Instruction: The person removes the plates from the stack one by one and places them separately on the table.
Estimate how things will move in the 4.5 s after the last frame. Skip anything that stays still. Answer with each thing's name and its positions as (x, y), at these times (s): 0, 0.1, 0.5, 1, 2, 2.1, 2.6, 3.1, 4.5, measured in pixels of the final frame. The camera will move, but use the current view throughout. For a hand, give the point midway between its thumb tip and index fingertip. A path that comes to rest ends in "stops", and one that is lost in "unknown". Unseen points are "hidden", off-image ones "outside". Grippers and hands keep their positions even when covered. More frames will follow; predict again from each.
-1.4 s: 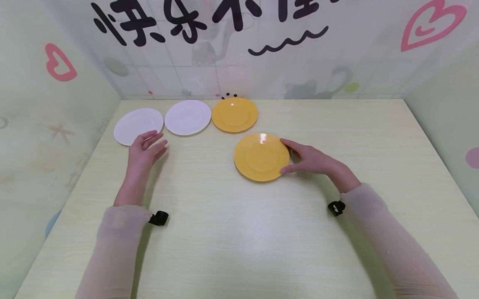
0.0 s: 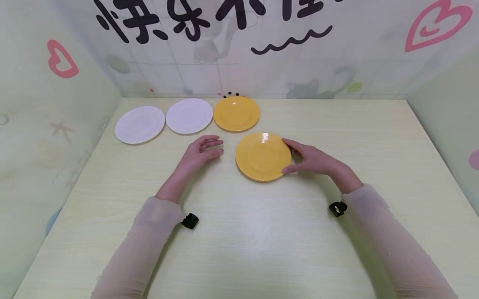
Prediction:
yellow plate: (263, 156) (263, 156) (263, 156) (263, 156) (256, 157) (251, 153) (225, 145) (210, 144) (210, 148)
left hand: (213, 144) (216, 145) (226, 149) (230, 151) (224, 148) (220, 146) (194, 140) (180, 141) (176, 140)

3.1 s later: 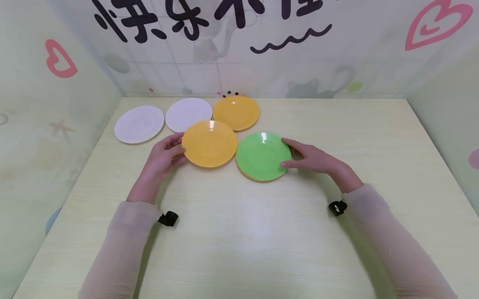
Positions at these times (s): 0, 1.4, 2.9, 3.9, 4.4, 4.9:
left hand: (179, 141) (175, 140) (178, 143) (200, 145) (216, 151) (226, 153)

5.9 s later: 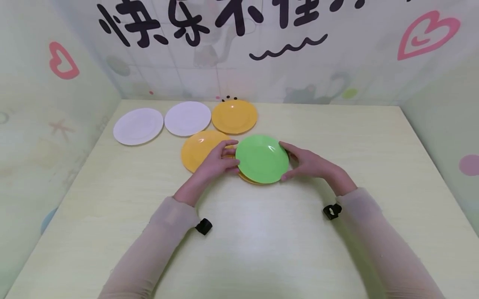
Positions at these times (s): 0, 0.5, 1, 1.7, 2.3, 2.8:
green plate: (262, 159) (248, 154) (206, 151) (154, 159) (154, 159) (153, 163)
left hand: (232, 151) (216, 150) (172, 151) (124, 163) (124, 163) (124, 168)

